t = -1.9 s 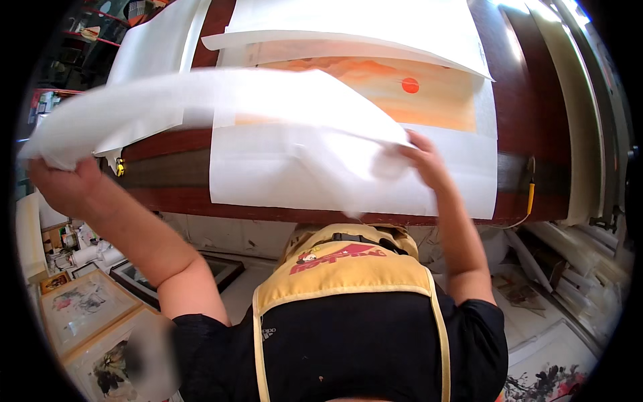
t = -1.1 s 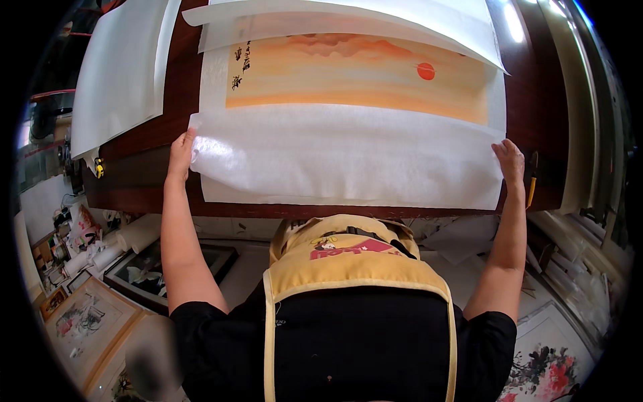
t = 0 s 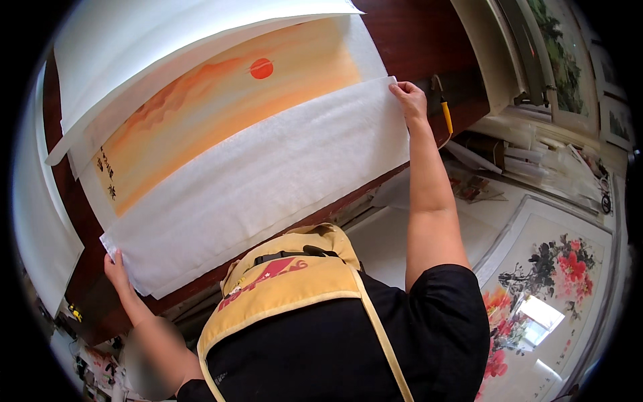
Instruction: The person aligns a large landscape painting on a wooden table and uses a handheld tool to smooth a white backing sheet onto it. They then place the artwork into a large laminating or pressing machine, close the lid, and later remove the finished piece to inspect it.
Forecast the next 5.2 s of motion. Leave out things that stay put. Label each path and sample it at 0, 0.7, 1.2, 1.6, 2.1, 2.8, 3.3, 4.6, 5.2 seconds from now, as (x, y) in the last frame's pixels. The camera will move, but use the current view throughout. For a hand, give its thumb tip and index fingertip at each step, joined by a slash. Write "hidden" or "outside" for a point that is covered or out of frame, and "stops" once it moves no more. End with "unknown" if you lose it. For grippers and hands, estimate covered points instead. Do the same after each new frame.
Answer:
white fabric border strip: (259, 183) (259, 179) (252, 179) (256, 181) (260, 180) (261, 180) (252, 188) (235, 193) (261, 178)
left hand: (116, 249)/(116, 248) (119, 254)/(118, 252) (118, 253)/(117, 250) (117, 254)/(117, 252) (117, 255)/(117, 254) (118, 255)/(118, 254) (124, 250)/(121, 248) (128, 248)/(129, 258) (167, 184)/(153, 172)
right hand: (390, 85)/(393, 88) (388, 97)/(391, 100) (379, 121)/(379, 121) (394, 107)/(399, 107) (392, 85)/(395, 86) (392, 85)/(395, 87) (399, 87)/(401, 88) (401, 78)/(405, 79) (385, 82)/(390, 84)

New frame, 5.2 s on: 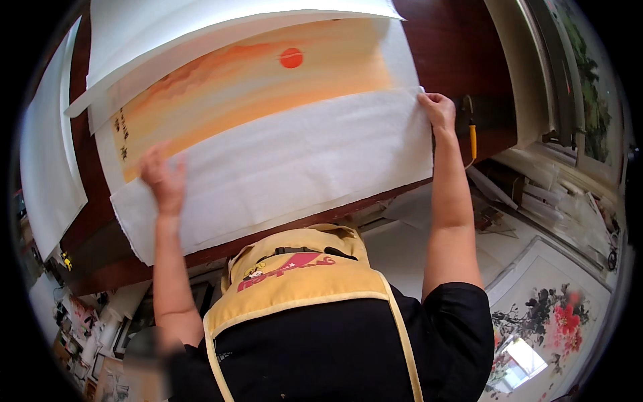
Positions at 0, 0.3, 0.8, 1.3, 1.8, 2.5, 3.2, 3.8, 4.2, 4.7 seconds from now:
yellow-handled tacking iron: (472, 126) (472, 126) (472, 126) (472, 126) (470, 128) (437, 94) (442, 91) (440, 90) (408, 88) (410, 87)
left hand: (181, 157)/(168, 143) (371, 132)/(376, 114) (380, 131)/(386, 112) (378, 132)/(384, 109) (379, 132)/(387, 108) (383, 126)/(388, 102) (366, 138)/(365, 114) (364, 142)/(368, 116) (364, 144)/(366, 117) (287, 155)/(279, 129)
right hand: (420, 95)/(424, 98) (418, 97)/(420, 101) (416, 98)/(421, 104) (437, 102)/(449, 98) (465, 130)/(467, 135) (439, 103)/(445, 102) (447, 97)/(452, 98) (447, 94)/(450, 94) (418, 92)/(423, 89) (419, 89)/(425, 87)

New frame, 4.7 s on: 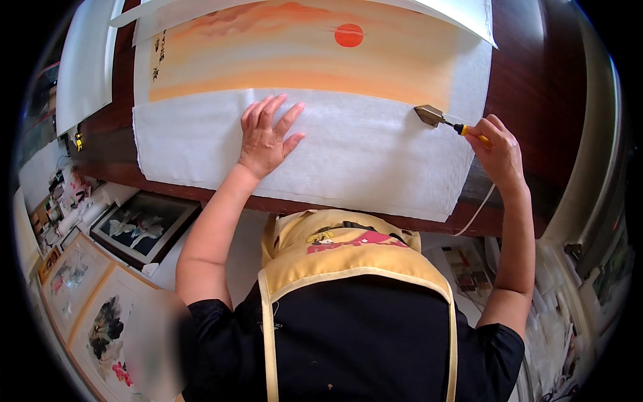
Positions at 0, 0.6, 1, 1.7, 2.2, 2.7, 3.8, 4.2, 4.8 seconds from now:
yellow-handled tacking iron: (458, 128) (386, 110) (331, 100) (339, 101) (319, 102) (282, 91) (305, 133) (309, 135) (268, 104)
left hand: (301, 134)/(302, 107) (301, 132)/(301, 105) (265, 134)/(264, 109) (223, 127)/(217, 103) (221, 128)/(215, 103) (220, 131)/(216, 104) (177, 127)/(170, 110) (173, 125)/(165, 106) (170, 127)/(163, 107)
right hand: (469, 134)/(476, 136) (406, 117)/(412, 114) (358, 103)/(364, 99) (369, 106)/(377, 105) (348, 103)/(358, 101) (312, 93)/(321, 90) (326, 144)/(333, 152) (329, 146)/(335, 152) (295, 112)/(304, 111)

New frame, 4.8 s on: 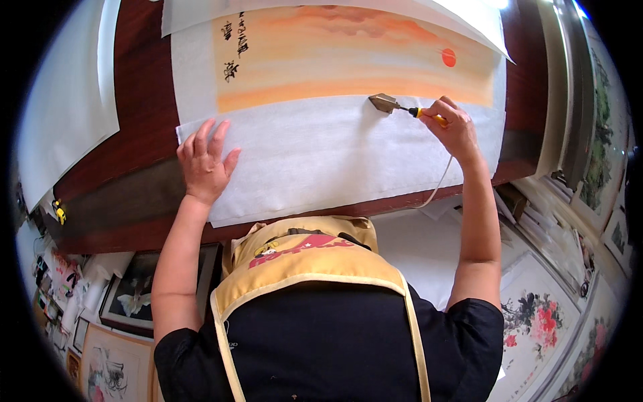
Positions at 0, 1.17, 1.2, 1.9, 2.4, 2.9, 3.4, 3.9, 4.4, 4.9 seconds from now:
white fabric border strip: (352, 151) (352, 151) (352, 151) (356, 147) (359, 144) (359, 140) (361, 134) stops
yellow-handled tacking iron: (413, 112) (312, 111) (311, 112) (313, 112) (275, 112) (258, 117) (212, 119) (266, 123) (297, 126) (381, 122)
left hand: (237, 149)/(227, 123) (212, 134)/(206, 113) (207, 130)/(201, 110) (193, 128)/(188, 121) (192, 128)/(188, 124) (188, 124)/(178, 117) (170, 134)/(162, 127) (196, 153)/(191, 140) (214, 160)/(206, 139) (249, 160)/(241, 121)
right hand: (424, 118)/(431, 116) (325, 114)/(331, 111) (326, 114)/(331, 111) (327, 117)/(334, 114) (291, 114)/(298, 109) (273, 118)/(278, 112) (225, 121)/(228, 114) (279, 128)/(285, 123) (307, 132)/(317, 130) (389, 130)/(397, 133)

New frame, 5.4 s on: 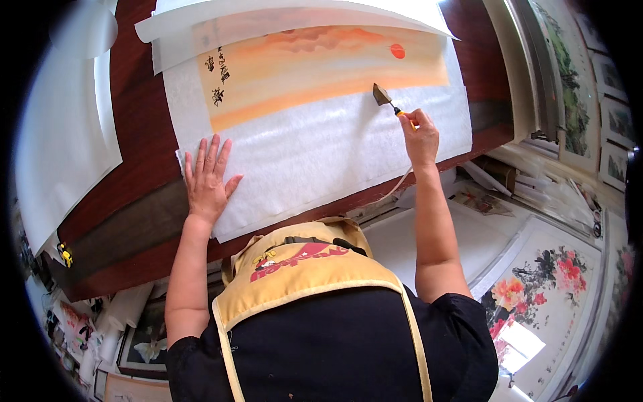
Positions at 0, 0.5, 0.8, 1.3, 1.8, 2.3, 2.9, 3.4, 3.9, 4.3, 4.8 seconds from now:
white fabric border strip: (332, 151) (332, 151) (332, 151) (332, 151) (332, 151) (332, 151) (348, 133) (386, 118) (401, 101) (415, 87) (474, 67)
yellow-handled tacking iron: (397, 111) (422, 102) (408, 109) (466, 148) (487, 167) hidden hidden hidden hidden hidden hidden
large landscape painting with white backing: (320, 52) (320, 52) (320, 52) (320, 52) (320, 52) (320, 52) (326, 39) (370, 37) (344, 30) (352, 25) (395, 23)
right hand: (401, 115)/(408, 118) (425, 107)/(431, 111) (414, 114)/(420, 114) (469, 155)/(468, 156) (488, 169)/(485, 168) (483, 130)/(478, 126) (482, 154)/(476, 156) (474, 154)/(452, 140) (457, 108)/(462, 92) (482, 67)/(494, 52) (489, 112)/(477, 106)

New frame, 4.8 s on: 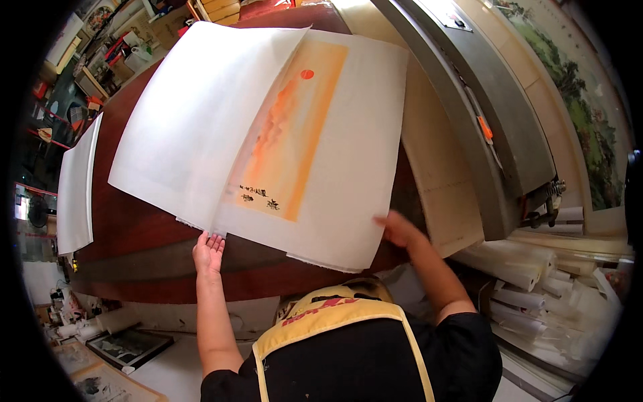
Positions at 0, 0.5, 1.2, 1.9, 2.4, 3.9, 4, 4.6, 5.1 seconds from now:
white fabric border strip: (360, 156) (438, 115) (462, 167) (462, 167) (446, 104) (455, 97) (453, 98) (460, 145) hidden
large landscape painting with white backing: (266, 141) (326, 152) (327, 178) (286, 165) (235, 178) (262, 207) (260, 207) (257, 211) (238, 184)
left hand: (203, 231)/(208, 232) (263, 238)/(272, 242) (329, 259)/(319, 232) (130, 208)/(136, 205) (104, 308)/(110, 305) (184, 322)/(187, 319) (181, 325)/(186, 321) (200, 314)/(202, 313) (194, 307)/(198, 302)
right hand: (373, 214)/(365, 208) (468, 211)/(456, 203) (422, 216)/(432, 208) (351, 208)/(351, 197) (416, 220)/(426, 221) (444, 215)/(445, 217) (445, 215)/(444, 218) (450, 233)/(446, 236) (557, 235)/(555, 238)

